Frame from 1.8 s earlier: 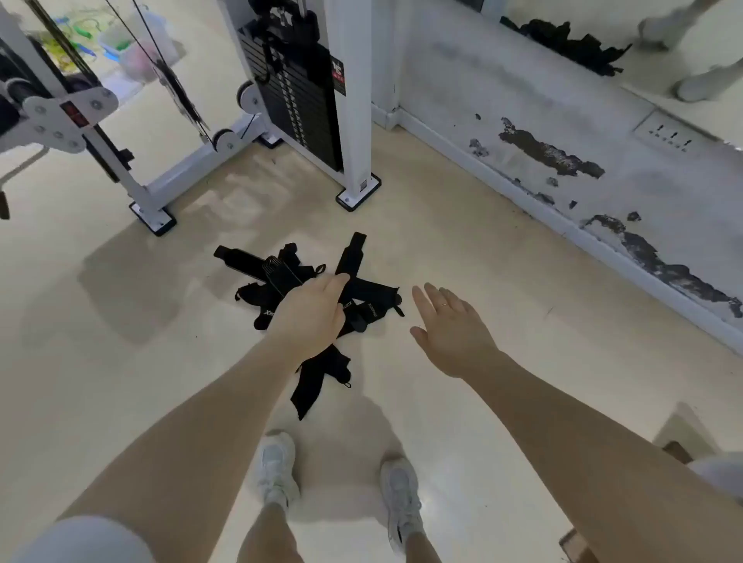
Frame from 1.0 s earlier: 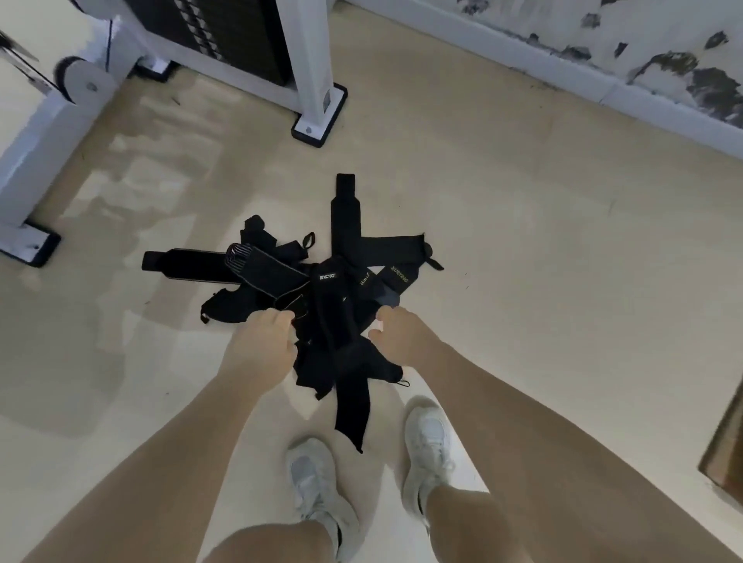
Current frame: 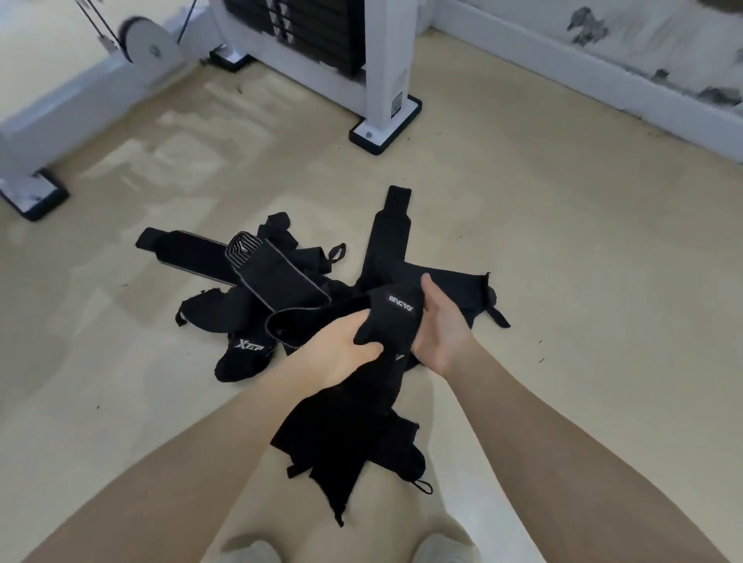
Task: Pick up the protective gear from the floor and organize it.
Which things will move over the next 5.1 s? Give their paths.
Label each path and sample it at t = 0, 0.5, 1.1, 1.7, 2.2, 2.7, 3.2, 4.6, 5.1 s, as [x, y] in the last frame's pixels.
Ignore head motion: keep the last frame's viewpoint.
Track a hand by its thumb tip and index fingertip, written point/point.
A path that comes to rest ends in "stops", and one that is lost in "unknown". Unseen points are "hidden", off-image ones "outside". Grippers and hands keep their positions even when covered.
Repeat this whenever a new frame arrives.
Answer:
black JINCYO wrist wrap: [391, 325] [415, 336] [419, 358] [420, 361] [452, 346] [461, 406] [536, 390] [523, 349] [500, 376]
left hand: [383, 341]/[396, 320] [356, 358]/[389, 338] [330, 395]/[384, 353] [312, 324]/[327, 295] [432, 326]/[446, 353] [470, 396]/[481, 394] [521, 387]/[551, 384] [498, 359]/[502, 362] [494, 352]/[486, 369]
right hand: [421, 277]/[393, 284] [433, 319]/[420, 290] [431, 342]/[427, 347] [426, 337]/[414, 333] [497, 302]/[507, 270] [526, 363]/[537, 344] [552, 356]/[549, 342] [554, 375]/[525, 372] [499, 418]/[486, 419]

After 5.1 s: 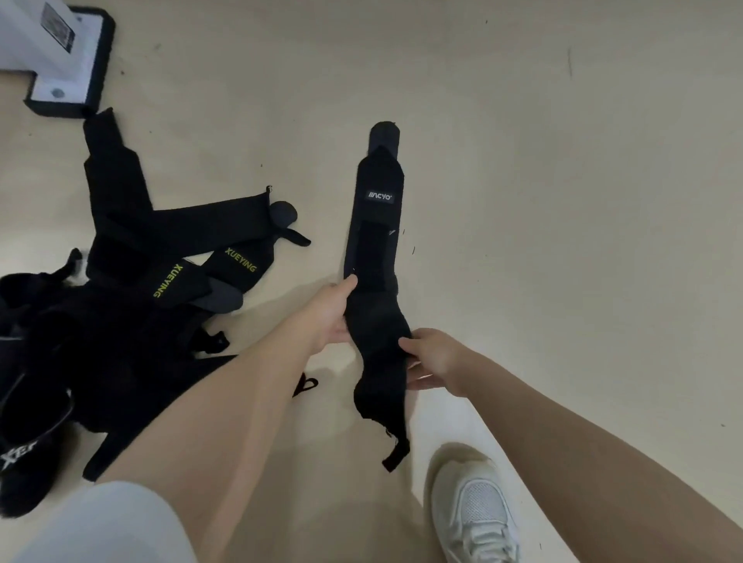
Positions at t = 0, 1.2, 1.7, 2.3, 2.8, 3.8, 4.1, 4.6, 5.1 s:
black JINCYO wrist wrap: [376, 300] [358, 283] stops
black XUEYING wrist wrap: hidden [171, 425] [97, 425] [109, 379] [120, 423] [86, 485] [131, 411] [180, 433] [137, 426]
black XTEP wrist wrap: hidden hidden hidden hidden hidden [30, 325] [34, 345] stops
left hand: [358, 277]/[365, 297] [58, 427]/[8, 380] [67, 434]/[34, 354] [39, 409]/[55, 391] [10, 389]/[121, 394] outside [14, 389]/[125, 368] [153, 428]/[170, 410] [131, 334]/[151, 330]
right hand: [399, 339]/[390, 348] [162, 445]/[188, 414] [69, 380]/[54, 385] outside [122, 408]/[66, 427] [37, 474]/[46, 453] [93, 337]/[91, 343] [212, 340]/[220, 322] [232, 304]/[244, 289]

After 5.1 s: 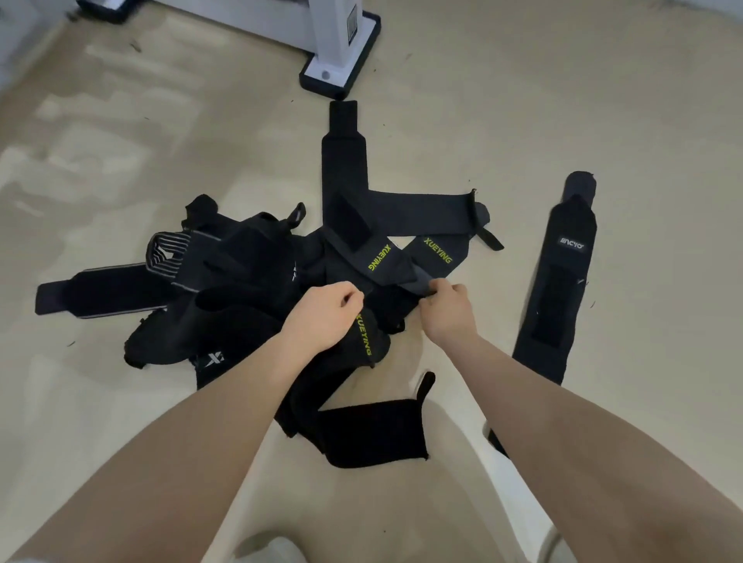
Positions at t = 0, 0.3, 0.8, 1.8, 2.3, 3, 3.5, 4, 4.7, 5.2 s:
black XUEYING wrist wrap: [331, 371] [350, 372] [345, 375] [340, 372] [387, 331] [352, 363] [303, 379] [351, 353] [427, 317] [478, 252]
black XUEYING wrist wrap: [358, 232] [358, 232] [370, 245] [431, 284] [475, 182] [437, 268] [412, 261] [445, 188] [555, 230] [636, 353]
left hand: [354, 292]/[359, 293] [354, 314]/[379, 284] [347, 327]/[388, 301] [384, 312]/[359, 327] [407, 240]/[414, 221] [365, 317]/[374, 268] [319, 330]/[339, 313] [327, 314]/[355, 291] [400, 246]/[417, 230] [429, 184]/[443, 180]
right hand: [426, 295]/[431, 284] [374, 286]/[383, 244] [388, 305]/[401, 270] [477, 277]/[456, 274] [513, 207]/[486, 233] [395, 281]/[388, 268] [384, 286]/[377, 275] [486, 206]/[451, 174] [572, 243]/[628, 118] [598, 297]/[586, 318]

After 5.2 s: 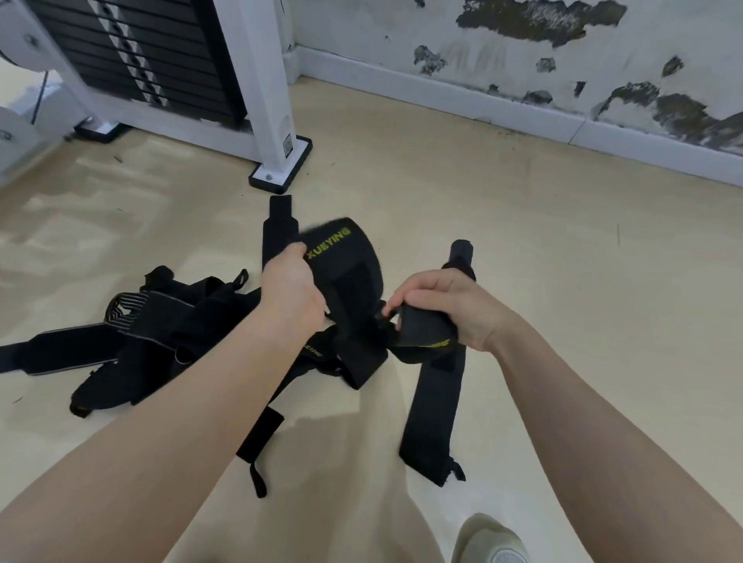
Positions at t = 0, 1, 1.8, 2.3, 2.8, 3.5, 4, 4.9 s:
black XUEYING wrist wrap: [346, 284] [299, 279] [330, 247] [357, 204] [405, 210] [625, 203] [606, 258] [581, 268]
black XUEYING wrist wrap: [420, 331] [362, 311] [330, 316] [351, 325] [441, 324] [609, 292] [581, 314] [562, 354]
left hand: [308, 243]/[318, 240] [282, 260]/[295, 243] [319, 269]/[323, 251] [333, 215]/[345, 204] [401, 203]/[419, 215] [609, 244]/[560, 241] [541, 329]/[529, 315] [547, 363]/[545, 373]
right hand: [398, 300]/[393, 313] [378, 287]/[354, 250] [314, 267]/[367, 208] [342, 329]/[334, 312] [440, 313]/[419, 300] [626, 275]/[599, 277] [578, 344]/[573, 351] [571, 342]/[567, 357]

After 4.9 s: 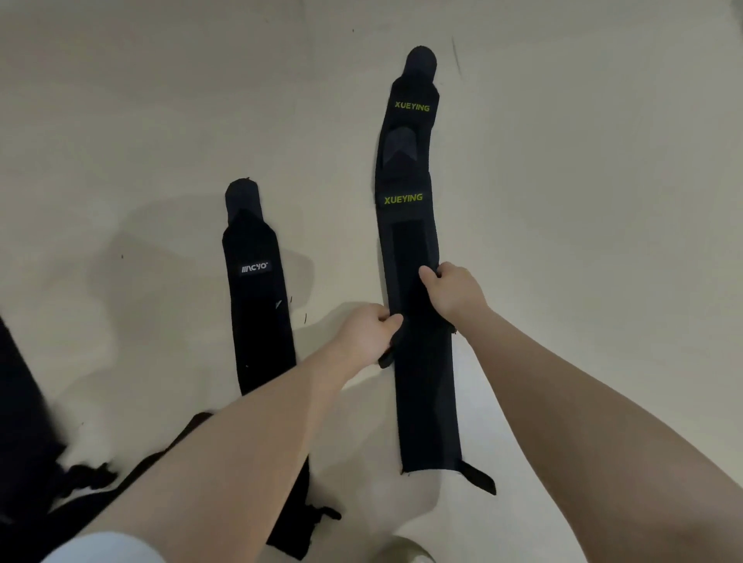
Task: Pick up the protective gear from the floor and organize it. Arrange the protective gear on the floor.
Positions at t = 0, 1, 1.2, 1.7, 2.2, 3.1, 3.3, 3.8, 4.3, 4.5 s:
black XUEYING wrist wrap: [409, 145] [389, 170] stops
black XUEYING wrist wrap: [416, 290] [432, 350] [420, 325] stops
black XTEP wrist wrap: hidden hidden hidden hidden outside outside outside outside outside [18, 518]
left hand: [397, 315]/[395, 334] [367, 327]/[389, 300] [258, 397]/[276, 370] outside outside outside outside outside outside outside/[18, 492]
right hand: [423, 266]/[431, 282] [408, 328]/[405, 308] [308, 340]/[302, 315] outside outside outside outside outside outside outside/[11, 500]

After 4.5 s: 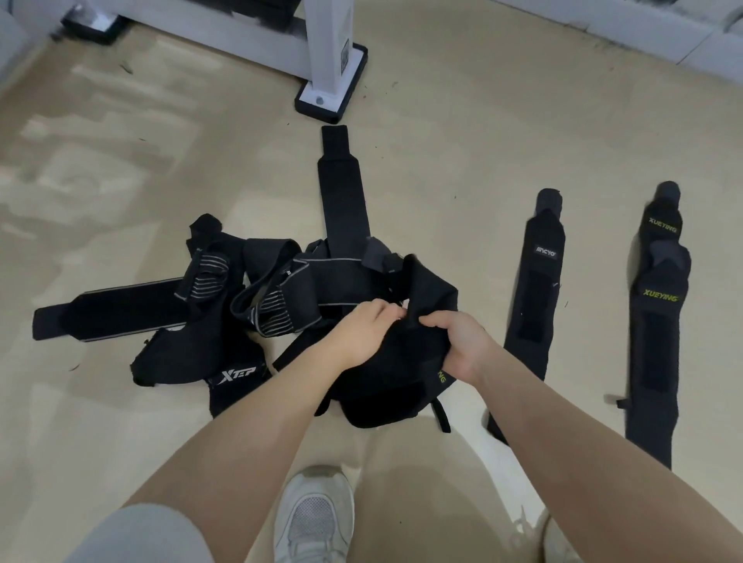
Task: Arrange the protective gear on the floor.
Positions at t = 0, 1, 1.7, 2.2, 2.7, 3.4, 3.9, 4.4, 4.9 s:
black XTEP wrist wrap: [420, 325] [505, 359] [482, 348] [480, 343] [483, 310] [473, 266] [460, 298] [470, 289] [475, 289]
left hand: [399, 302]/[406, 310] [391, 353]/[407, 333] [426, 298]/[424, 217] [371, 288]/[352, 225] [505, 255]/[517, 257] [499, 242]/[488, 223] [458, 285]/[462, 243] [454, 314]/[464, 284] [375, 298]/[387, 262]
right hand: [417, 321]/[403, 313] [482, 313]/[452, 322] [483, 333]/[450, 289] [487, 306]/[475, 277] [521, 256]/[507, 248] [520, 191]/[507, 188] [464, 273]/[466, 243] [470, 245]/[475, 216] [435, 309]/[419, 296]

